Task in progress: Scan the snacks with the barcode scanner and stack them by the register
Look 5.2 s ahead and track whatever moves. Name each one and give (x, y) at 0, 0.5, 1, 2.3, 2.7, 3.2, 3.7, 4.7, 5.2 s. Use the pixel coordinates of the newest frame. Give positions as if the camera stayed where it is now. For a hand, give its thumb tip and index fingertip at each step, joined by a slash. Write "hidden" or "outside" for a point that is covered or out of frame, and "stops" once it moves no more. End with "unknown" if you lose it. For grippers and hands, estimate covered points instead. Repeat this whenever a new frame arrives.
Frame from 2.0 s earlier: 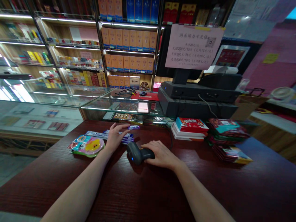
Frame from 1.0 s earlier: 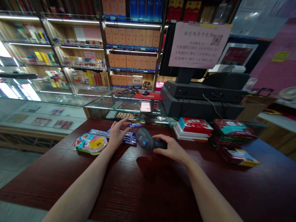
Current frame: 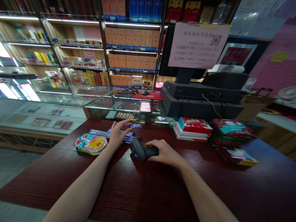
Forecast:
purple candy stick: (136, 126) (138, 126) (143, 128) (149, 131) (151, 129) (157, 128) (182, 134) (204, 153) (202, 152)
left hand: (131, 129)/(130, 120) (133, 129)/(134, 125) (137, 130)/(138, 125) (141, 129)/(143, 124) (142, 129)/(144, 124) (147, 132)/(150, 124) (171, 142)/(176, 132) (197, 167)/(200, 153) (196, 166)/(198, 151)
right hand: (148, 161)/(145, 147) (145, 162)/(142, 148) (154, 137)/(151, 131) (152, 138)/(153, 132) (154, 136)/(155, 131) (160, 133)/(160, 129) (184, 137)/(182, 133) (206, 154)/(202, 151) (206, 154)/(202, 149)

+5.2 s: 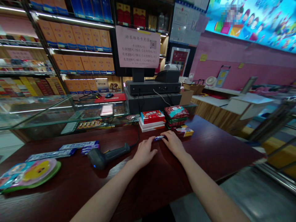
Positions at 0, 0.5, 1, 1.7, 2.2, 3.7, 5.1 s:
purple candy stick: (159, 138) (157, 134) (158, 129) (158, 128) (155, 129) (152, 129) (152, 129)
left hand: (155, 151)/(156, 138) (155, 147)/(154, 133) (157, 140)/(154, 130) (157, 138)/(156, 129) (153, 138)/(153, 129) (95, 136)/(101, 132) (87, 144)/(94, 142)
right hand: (164, 138)/(160, 135) (162, 134)/(159, 133) (163, 131)/(160, 128) (162, 132)/(160, 127) (160, 132)/(157, 128) (124, 135)/(120, 134) (114, 140)/(112, 140)

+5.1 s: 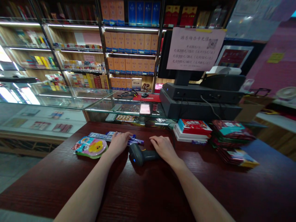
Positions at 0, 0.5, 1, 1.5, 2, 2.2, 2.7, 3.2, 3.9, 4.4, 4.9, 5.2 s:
black handheld barcode scanner: (143, 155) (143, 155) (143, 155) (143, 155) (143, 155) (143, 155) (143, 155) (143, 155) (144, 146) (146, 145) (145, 146) (143, 151)
purple candy stick: (137, 141) (143, 142) (146, 138) (145, 134) (146, 135) (147, 135) (148, 136) (140, 130) (134, 128) stops
left hand: (128, 136)/(132, 136) (135, 138)/(138, 137) (136, 137)/(140, 132) (138, 134)/(140, 129) (139, 134)/(141, 131) (140, 134)/(141, 131) (141, 135)/(142, 133) (135, 132)/(135, 130) (131, 130)/(130, 128) stops
right hand: (152, 140)/(149, 139) (150, 143)/(147, 140) (152, 139)/(149, 138) (152, 137)/(149, 135) (154, 136)/(150, 136) (154, 135)/(151, 136) (154, 135)/(152, 136) (148, 155)/(147, 137) (148, 154)/(146, 142) (150, 154)/(147, 142) (150, 155)/(147, 143) (149, 158)/(144, 146)

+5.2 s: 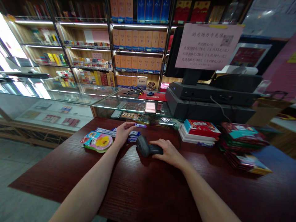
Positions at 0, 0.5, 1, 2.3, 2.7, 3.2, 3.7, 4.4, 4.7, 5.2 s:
purple candy stick: (141, 126) (142, 126) (149, 129) (154, 125) (157, 124) (163, 124) (177, 131) (199, 145) (201, 149) (201, 149)
left hand: (136, 127)/(135, 124) (138, 126)/(136, 124) (144, 129)/(142, 127) (145, 130)/(147, 124) (149, 133)/(151, 124) (155, 133)/(157, 124) (167, 140)/(171, 131) (188, 157)/(191, 144) (193, 160)/(195, 148) (195, 157)/(197, 148)
right hand: (153, 156)/(149, 144) (151, 153)/(149, 143) (157, 139)/(156, 129) (161, 135)/(162, 124) (163, 134)/(164, 124) (170, 131)/(169, 122) (185, 139)/(184, 129) (205, 154)/(205, 141) (206, 156)/(208, 144) (209, 157)/(207, 146)

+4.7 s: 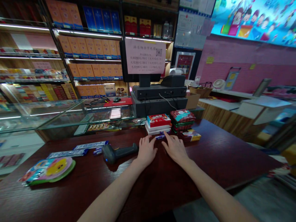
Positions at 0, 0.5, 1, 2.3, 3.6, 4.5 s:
left hand: (156, 149)/(156, 138) (157, 146)/(158, 138) (158, 144)/(159, 138) (164, 145)/(165, 139) (164, 145)/(165, 138) (165, 142)/(165, 135)
right hand: (164, 142)/(164, 131) (166, 141)/(165, 134) (166, 142)/(162, 138) (174, 141)/(167, 138) (169, 137)/(168, 137) (169, 132)/(167, 133)

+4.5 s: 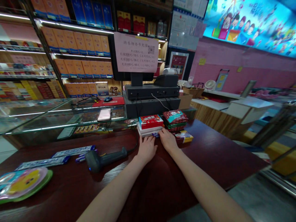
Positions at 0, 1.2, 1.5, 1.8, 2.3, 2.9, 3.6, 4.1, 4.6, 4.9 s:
purple candy stick: hidden hidden hidden hidden hidden (85, 151) (85, 151) (89, 148) (99, 138) (99, 137)
left hand: (157, 145)/(157, 138) (150, 145)/(150, 139) (139, 143)/(139, 141) (127, 141)/(129, 139) (102, 138)/(106, 136) (80, 149)/(85, 146) (77, 154)/(79, 153) (77, 152)/(83, 144) (84, 148)/(91, 139) (84, 147)/(89, 137)
right hand: (161, 134)/(159, 135) (160, 137)/(155, 133) (148, 139)/(146, 138) (139, 139)/(136, 138) (123, 141)/(121, 140) (109, 145)/(106, 146) (103, 150)/(94, 151) (104, 147)/(97, 145) (110, 143)/(106, 135) (110, 141)/(108, 134)

